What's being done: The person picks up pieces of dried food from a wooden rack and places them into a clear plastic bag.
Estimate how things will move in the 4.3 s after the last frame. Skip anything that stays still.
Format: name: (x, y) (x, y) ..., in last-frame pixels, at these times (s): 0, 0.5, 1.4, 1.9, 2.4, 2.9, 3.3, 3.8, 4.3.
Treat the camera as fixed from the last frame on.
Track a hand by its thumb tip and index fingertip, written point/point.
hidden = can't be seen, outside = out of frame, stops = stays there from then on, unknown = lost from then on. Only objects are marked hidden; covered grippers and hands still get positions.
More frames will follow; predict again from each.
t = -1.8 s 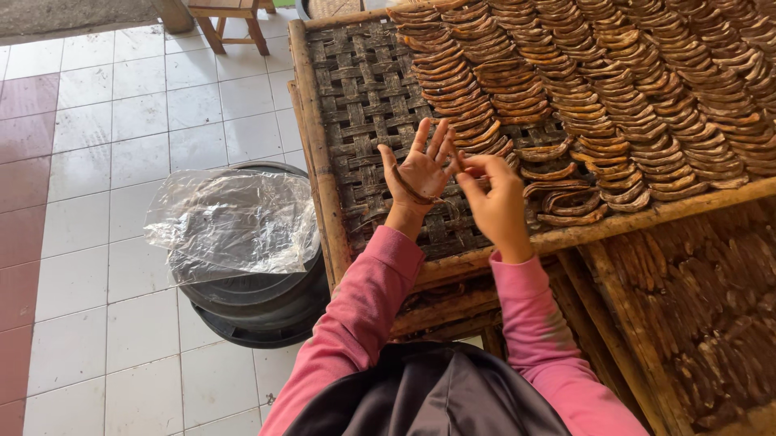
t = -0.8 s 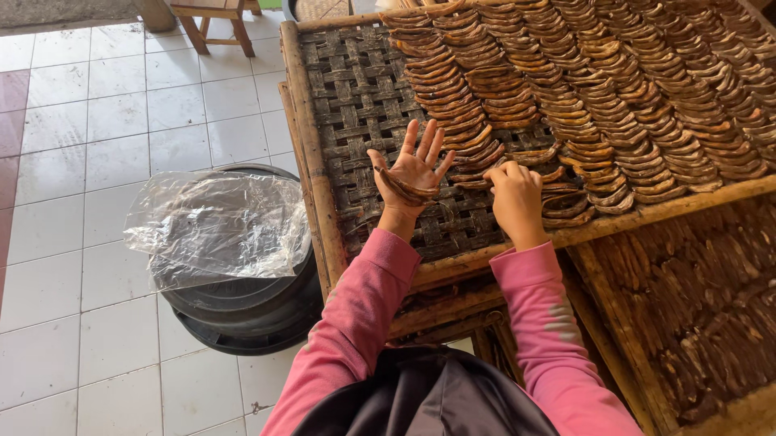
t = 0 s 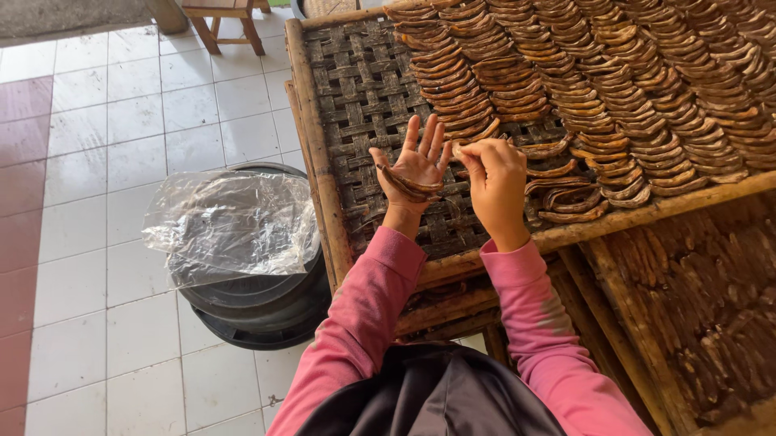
dried banana slice: hidden hidden (478, 172) (467, 137) (408, 163) (404, 167) hidden hidden hidden
right hand: (462, 154)/(465, 152) (417, 174)/(419, 169) (490, 171)/(484, 165) (467, 144)/(466, 139) (415, 160)/(416, 155) (412, 172)/(411, 163) (491, 141)/(486, 133) (484, 170)/(486, 157) (483, 171)/(484, 162)

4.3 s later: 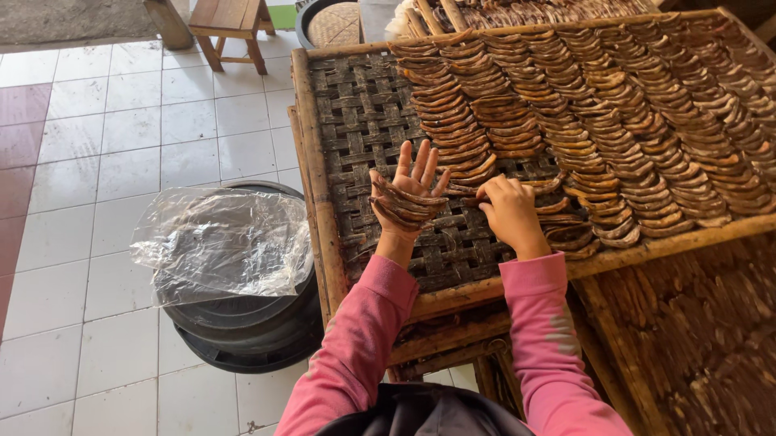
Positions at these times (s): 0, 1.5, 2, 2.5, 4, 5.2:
stack of dried banana slices: (405, 206) (407, 194) (401, 197) (392, 197) stops
dried banana slice: hidden hidden (463, 188) (461, 190) (467, 124) (399, 172)
left hand: (372, 167)/(406, 142) (369, 162)/(410, 136) (365, 163)/(400, 138) (353, 167)/(387, 137) (359, 168)/(392, 141) (348, 169)/(389, 136)
right hand: (479, 205)/(481, 196) (438, 162)/(437, 155) (465, 180)/(467, 175) (446, 187)/(450, 176) (472, 139)/(475, 129) (422, 164)/(415, 158)

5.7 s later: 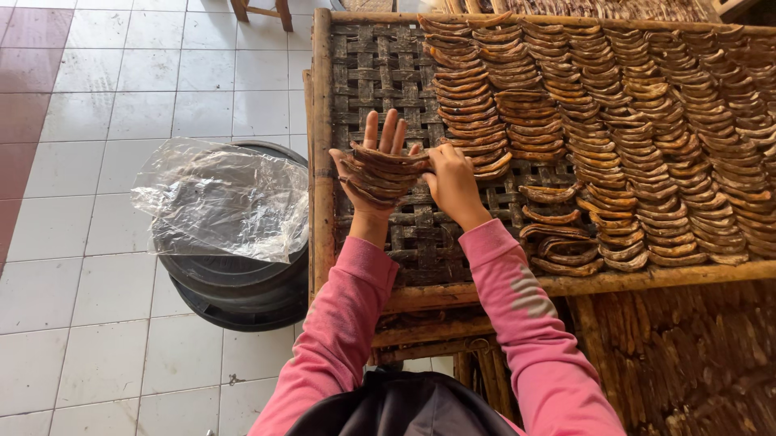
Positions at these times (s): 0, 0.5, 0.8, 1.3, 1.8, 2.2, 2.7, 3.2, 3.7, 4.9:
stack of dried banana slices: (381, 176) (388, 184) (381, 179) (395, 180) (401, 183) (423, 192) (409, 182) (409, 184) (417, 186) (403, 181)
dried banana slice: hidden hidden hidden hidden hidden hidden hidden (466, 171) (467, 147) (414, 150)
left hand: (329, 149)/(373, 113) (350, 153)/(396, 123) (349, 153)/(395, 122) (347, 154)/(392, 124) (356, 153)/(407, 125) (385, 154)/(442, 141) (364, 153)/(418, 128) (365, 152)/(423, 132) (375, 153)/(432, 138) (353, 156)/(410, 131)
right hand: (426, 174)/(427, 160) (400, 178)/(403, 174) (398, 191)/(392, 188) (477, 175)/(479, 164) (478, 189)/(480, 179) (452, 153)/(459, 143) (465, 174)/(462, 161) (472, 169)/(470, 161) (473, 135)/(474, 134) (476, 152)/(473, 144)

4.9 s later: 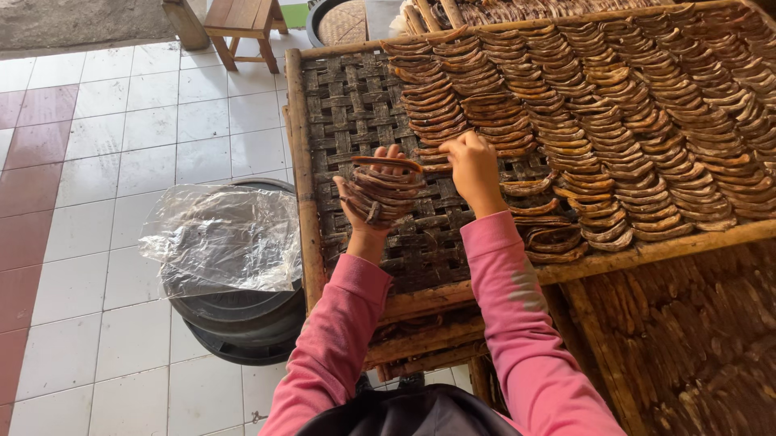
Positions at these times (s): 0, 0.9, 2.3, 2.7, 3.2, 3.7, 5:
stack of dried banana slices: (381, 193) (388, 194) (393, 193) (364, 244) outside outside outside
dried banana slice: hidden hidden (461, 125) (463, 111) (391, 182) outside hidden
left hand: (330, 176)/(380, 146) (343, 173)/(393, 152) (342, 178)/(391, 150) (302, 241)/(352, 189) outside/(227, 388) outside outside
right hand: (446, 156)/(442, 149) (410, 159)/(413, 152) (464, 128)/(464, 123) (463, 128)/(466, 114) (385, 190)/(385, 174) outside outside

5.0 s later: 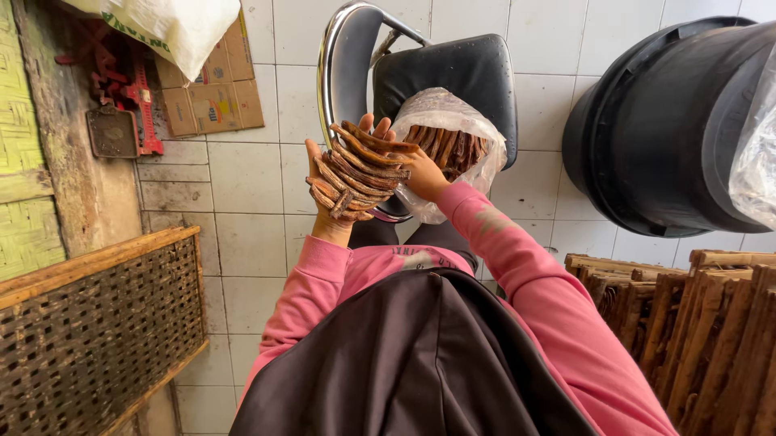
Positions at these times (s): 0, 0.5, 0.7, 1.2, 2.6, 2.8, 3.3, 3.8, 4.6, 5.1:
stack of dried banana slices: (360, 172) (369, 165) (366, 166) (370, 169) (368, 169) (352, 160) (387, 172) (385, 186) (354, 173) (355, 175)
left hand: (304, 138)/(368, 116) (317, 129)/(383, 110) (312, 131)/(378, 111) (318, 136)/(382, 116) (326, 131)/(385, 119) (305, 127)/(361, 107) (354, 126)/(420, 137) (352, 139)/(404, 156) (313, 127)/(388, 132) (315, 131)/(388, 136)
right hand: (396, 171)/(384, 162) (402, 162)/(404, 157) (401, 172)/(406, 163) (395, 167)/(396, 162) (435, 137)/(431, 125) (444, 147)/(443, 141) (401, 181)/(405, 172) (410, 144)/(406, 136) (431, 155)/(433, 147) (417, 187)/(415, 176)

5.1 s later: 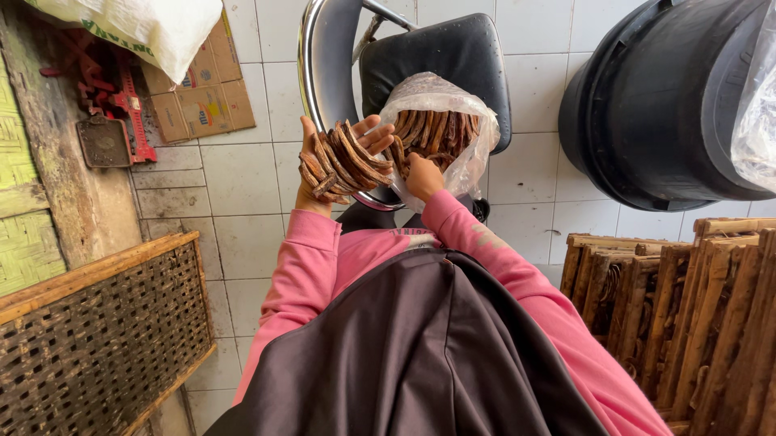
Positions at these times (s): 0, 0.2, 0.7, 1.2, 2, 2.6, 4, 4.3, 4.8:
stack of dried banana slices: (343, 161) (347, 160) (351, 160) (370, 159) (355, 164) (342, 160) (349, 150) (368, 138) (372, 158)
left hand: (298, 117)/(374, 118) (302, 115)/(378, 116) (307, 114)/(383, 116) (329, 112)/(404, 116) (320, 111)/(398, 124) (301, 112)/(379, 111) (309, 102)/(382, 98) (326, 85)/(405, 80) (339, 103)/(414, 111)
right hand: (411, 173)/(409, 162) (416, 163)/(417, 149) (408, 162)/(411, 152) (416, 146)/(416, 144) (423, 124)/(422, 112) (432, 138)/(432, 137) (441, 164)/(443, 152) (423, 145)/(431, 137) (423, 150)/(425, 142)

